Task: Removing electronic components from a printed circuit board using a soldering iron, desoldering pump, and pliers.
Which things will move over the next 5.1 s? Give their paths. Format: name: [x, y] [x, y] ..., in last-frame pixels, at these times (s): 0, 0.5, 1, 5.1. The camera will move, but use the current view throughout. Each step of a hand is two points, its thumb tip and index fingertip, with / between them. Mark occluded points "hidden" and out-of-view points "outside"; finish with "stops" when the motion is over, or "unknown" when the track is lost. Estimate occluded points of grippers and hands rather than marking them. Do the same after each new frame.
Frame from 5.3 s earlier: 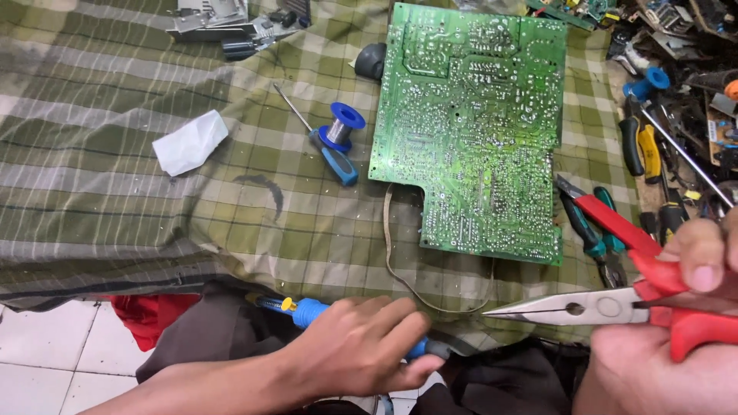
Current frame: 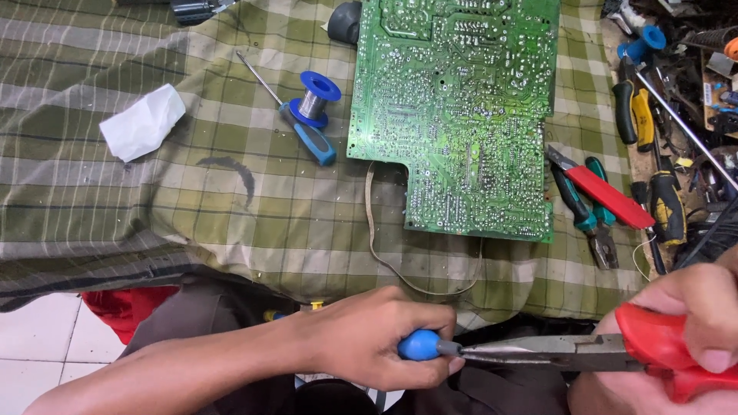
red-handled needle-nose pliers: [632, 350] [634, 346] [637, 341] [618, 343]

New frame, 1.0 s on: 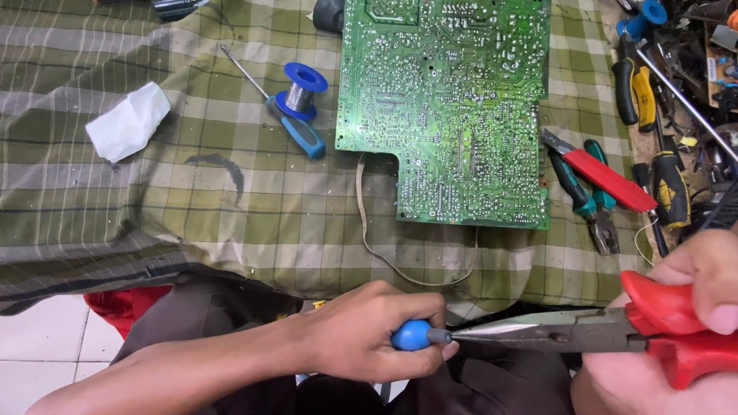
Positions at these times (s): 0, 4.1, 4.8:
red-handled needle-nose pliers: [634, 330] [613, 333] [634, 322]
left hand: [449, 351]/[422, 340] [447, 349]/[426, 342] [440, 327]/[415, 325]
right hand: [737, 325]/[722, 333] [715, 379]/[737, 377] outside

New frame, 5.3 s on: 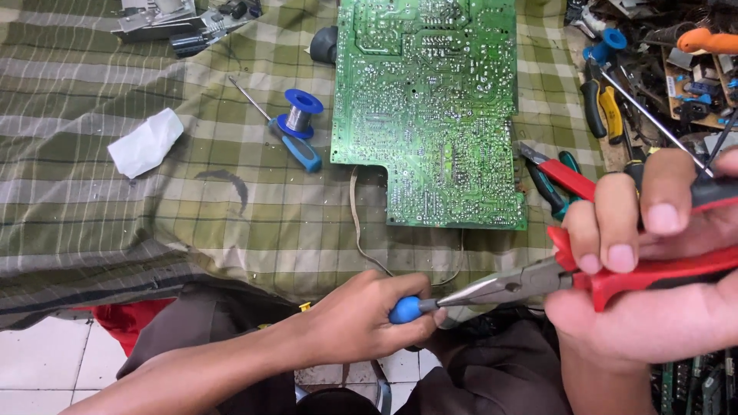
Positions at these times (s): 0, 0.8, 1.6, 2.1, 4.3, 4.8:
blue desoldering pump: [355, 319] [347, 311] [346, 311] [345, 312] [361, 305] [365, 299]
red-handled needle-nose pliers: [577, 270] [596, 280] [576, 288] [573, 295] hidden hidden
left hand: [441, 319]/[406, 319] [436, 315]/[399, 312] [433, 316]/[408, 311] [436, 322]/[405, 317] [429, 352]/[413, 342] [437, 344]/[415, 335]
right hand: outside/[717, 185] [607, 291]/[684, 259] [621, 279]/[667, 270] [663, 260]/[661, 255] [442, 349]/[476, 363] unknown

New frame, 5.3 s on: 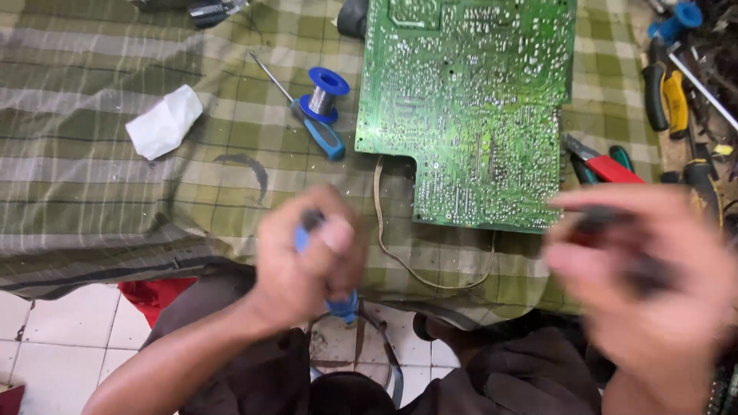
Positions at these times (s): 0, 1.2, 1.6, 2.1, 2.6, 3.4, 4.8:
blue desoldering pump: [327, 277] [245, 223] [350, 299] [395, 370] [370, 351] [337, 334] [332, 149]
red-handled needle-nose pliers: [611, 242] [602, 187] stops
right hand: [550, 243]/[566, 203] [474, 352]/[453, 294] [507, 381]/[493, 290] [421, 372]/[404, 361] [397, 379]/[402, 359] [400, 365]/[406, 337] [451, 293]/[447, 270]

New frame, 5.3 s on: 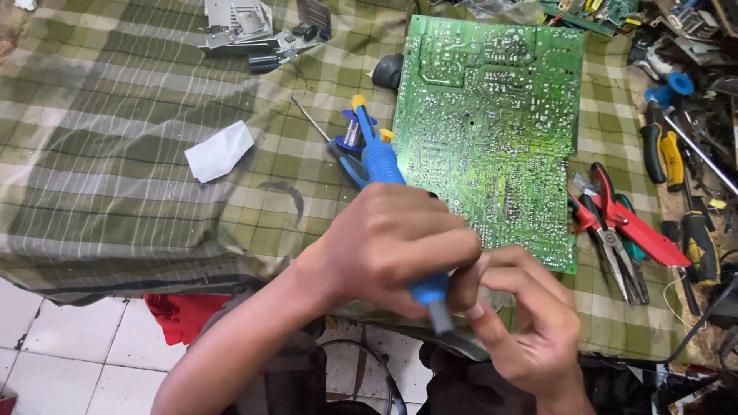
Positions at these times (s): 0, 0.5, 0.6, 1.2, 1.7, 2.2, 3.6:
blue desoldering pump: [390, 182] [440, 280] [448, 303] [647, 342] [609, 321] [596, 328] [618, 355]
left hand: [483, 281]/[441, 271] [463, 382]/[457, 396] [459, 401]/[448, 403] [191, 312]/[224, 303] [169, 259]/[196, 262] [183, 334]/[194, 330] unknown
right hand: [473, 301]/[472, 290] [474, 307]/[436, 274] [468, 310]/[450, 266] [675, 329]/[638, 296] [627, 306]/[595, 284] [620, 311]/[587, 288] [661, 341]/[617, 309]

